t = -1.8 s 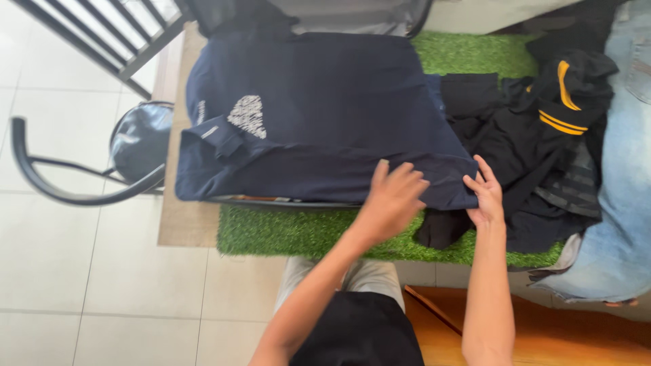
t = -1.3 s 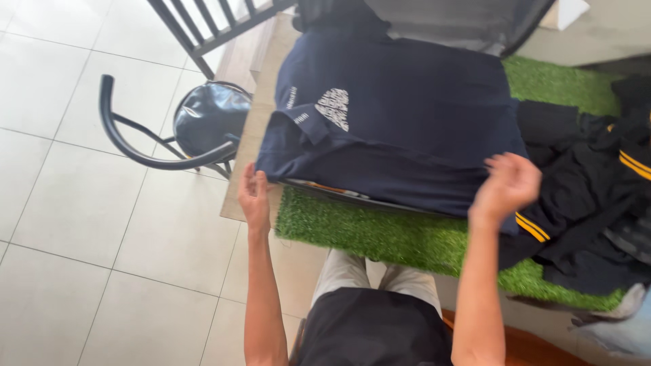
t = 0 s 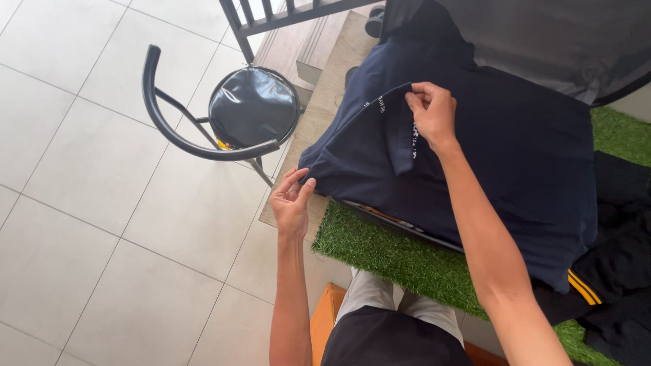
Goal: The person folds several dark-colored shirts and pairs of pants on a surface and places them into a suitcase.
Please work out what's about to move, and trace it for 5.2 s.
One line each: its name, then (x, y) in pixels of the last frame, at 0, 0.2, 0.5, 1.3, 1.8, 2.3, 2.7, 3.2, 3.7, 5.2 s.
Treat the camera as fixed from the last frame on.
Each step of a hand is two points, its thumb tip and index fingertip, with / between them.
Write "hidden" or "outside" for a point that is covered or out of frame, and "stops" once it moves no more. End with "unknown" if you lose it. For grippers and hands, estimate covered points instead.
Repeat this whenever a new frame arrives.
left hand: (313, 182)/(308, 170) (314, 182)/(308, 169) (308, 180)/(305, 172) (346, 119)/(345, 99) (371, 102)/(380, 87) (371, 125)/(366, 116) (346, 186)/(341, 175) (348, 158)/(349, 139) (347, 153)/(347, 124) (472, 220)/(483, 185)
right hand: (408, 93)/(410, 86) (393, 105)/(407, 102) (394, 96)/(398, 91) (403, 127)/(412, 100) (423, 129)/(428, 118) (427, 150)/(427, 142) (402, 201)/(406, 189) (403, 183)/(413, 168) (423, 169)/(434, 160) (557, 285)/(560, 291)

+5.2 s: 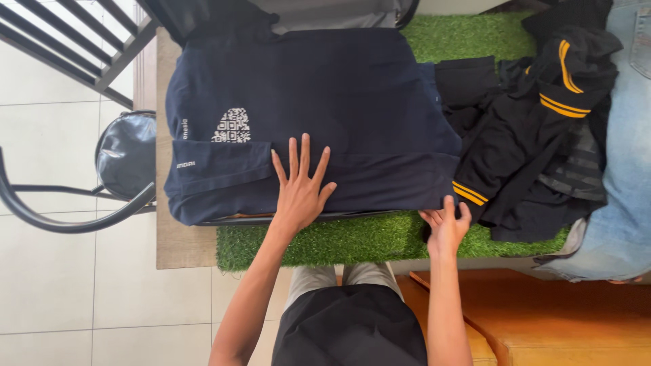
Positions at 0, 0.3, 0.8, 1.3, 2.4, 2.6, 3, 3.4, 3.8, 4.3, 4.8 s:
navy T-shirt with white QR-code print: (305, 124) (309, 122) (309, 123) (314, 125) (315, 143) (315, 145) (310, 134) (317, 126) (315, 128) (314, 160) (321, 162)
right hand: (451, 199)/(461, 202) (469, 194)/(464, 187) (494, 206)/(472, 178) (535, 167)/(485, 146) (404, 92)/(399, 70) (408, 87)/(401, 71) (432, 66)/(444, 59) (457, 52)/(471, 51) (478, 66)/(489, 69) (472, 128)/(482, 125) (447, 150)/(456, 136)

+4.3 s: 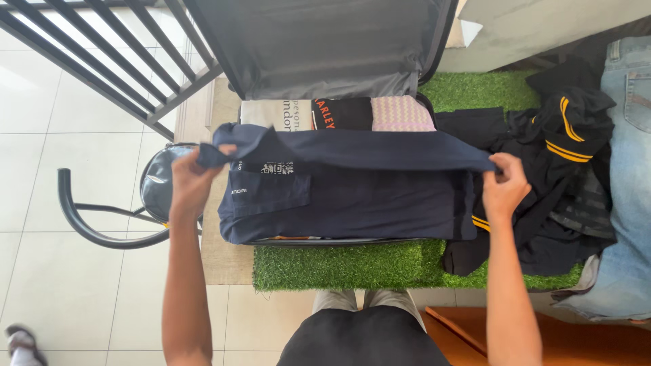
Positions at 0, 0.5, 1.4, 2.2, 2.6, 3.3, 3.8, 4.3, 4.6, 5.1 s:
navy T-shirt with white QR-code print: (346, 185) (350, 188) (333, 185) (339, 185) (345, 184) (333, 184) (334, 185) (336, 186) (337, 187) (329, 187)
left hand: (226, 163)/(227, 149) (237, 193)/(236, 183) (381, 187)/(376, 161) (352, 174)/(352, 161) (222, 135)/(223, 114) (220, 124)/(220, 121) (222, 136)/(220, 130) (216, 130)/(216, 129) (215, 135)/(222, 133) (268, 218)/(247, 176)
right hand: (486, 163)/(495, 162) (463, 182)/(471, 171) (455, 146)/(451, 144) (465, 161)/(459, 153) (385, 143)/(385, 136) (269, 204)/(247, 192) (271, 215)/(255, 205) (279, 222)/(262, 209) (281, 224)/(264, 211) (270, 216)/(263, 203)

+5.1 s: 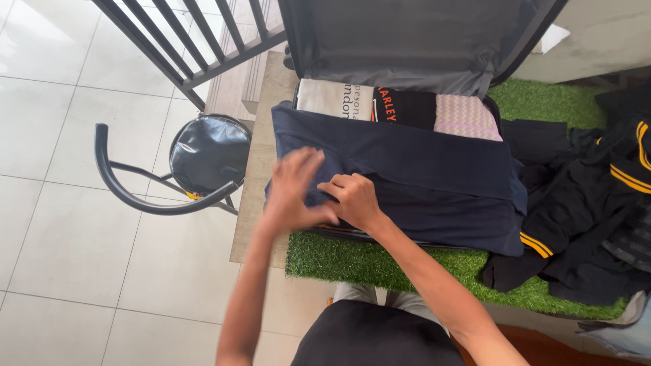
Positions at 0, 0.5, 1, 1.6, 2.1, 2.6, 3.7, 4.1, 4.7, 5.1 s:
left hand: (327, 204)/(314, 157) (275, 193)/(285, 183) (284, 149)/(283, 149) (292, 141)/(288, 114) (295, 142)/(291, 111) (297, 152)/(300, 123) (270, 117)/(274, 107) (270, 115)/(278, 109) (269, 110)/(277, 106) (269, 116)/(265, 97)
right hand: (325, 201)/(321, 188) (353, 203)/(347, 192) (355, 171)/(355, 156) (362, 144)/(358, 130) (363, 150)/(358, 133) (362, 166)/(361, 148) (335, 170)/(337, 142) (323, 172)/(329, 147) (297, 166)/(297, 159) (289, 137)/(292, 114)

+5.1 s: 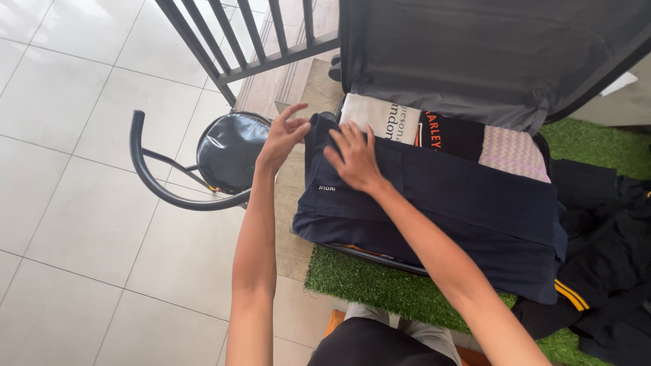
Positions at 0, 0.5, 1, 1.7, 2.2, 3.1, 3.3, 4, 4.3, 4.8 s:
navy T-shirt with white QR-code print: (431, 209) (433, 214) (434, 210) (430, 208) (426, 203) (426, 203) (427, 198) (445, 204) (459, 208) (463, 209)
left hand: (310, 126)/(308, 106) (284, 194)/(296, 202) (299, 220)/(297, 213) (286, 219)/(278, 208) (362, 177)/(355, 154) (377, 179)/(366, 155) (449, 213)/(455, 196) (513, 235)/(515, 227) (542, 258)/(548, 231) (555, 295)/(583, 257)
right hand: (326, 150)/(332, 127) (314, 126)/(312, 126) (317, 110)/(308, 116) (330, 114)/(329, 99) (442, 192)/(456, 173) (523, 229)/(536, 215) (566, 253)/(572, 234) (570, 252)/(574, 248) (565, 286)/(542, 288) (569, 281)/(553, 263)

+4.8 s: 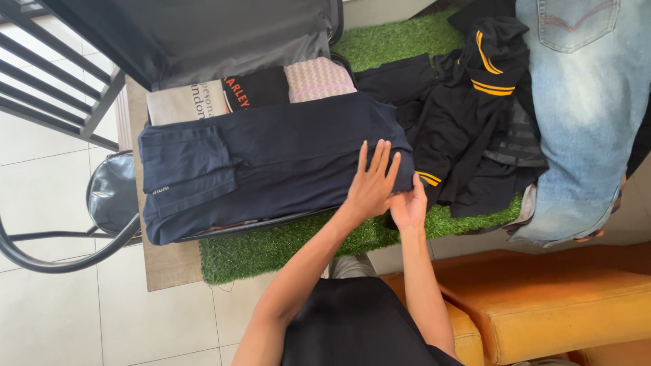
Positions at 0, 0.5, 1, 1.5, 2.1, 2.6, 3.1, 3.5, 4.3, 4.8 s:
navy T-shirt with white QR-code print: (277, 165) (283, 167) (293, 155) (297, 148) (298, 156) (261, 165) (257, 164) (258, 164) (261, 170) (262, 170)
left hand: (391, 197)/(393, 154) (418, 173)/(408, 144) (430, 172)/(419, 142) (445, 141)/(433, 107) (432, 116)/(416, 97) (351, 120)/(353, 104) (338, 137)/(330, 117) (326, 147)/(307, 114) (318, 152)/(303, 123) (326, 151)/(310, 122)
right hand: (417, 176)/(403, 168) (414, 174)/(401, 160) (427, 154)/(416, 124) (445, 141)/(433, 105) (445, 124)/(422, 98) (362, 122)/(359, 97) (349, 149)/(353, 126) (373, 139)/(381, 123) (361, 147)/(373, 134) (373, 139)/(377, 135)

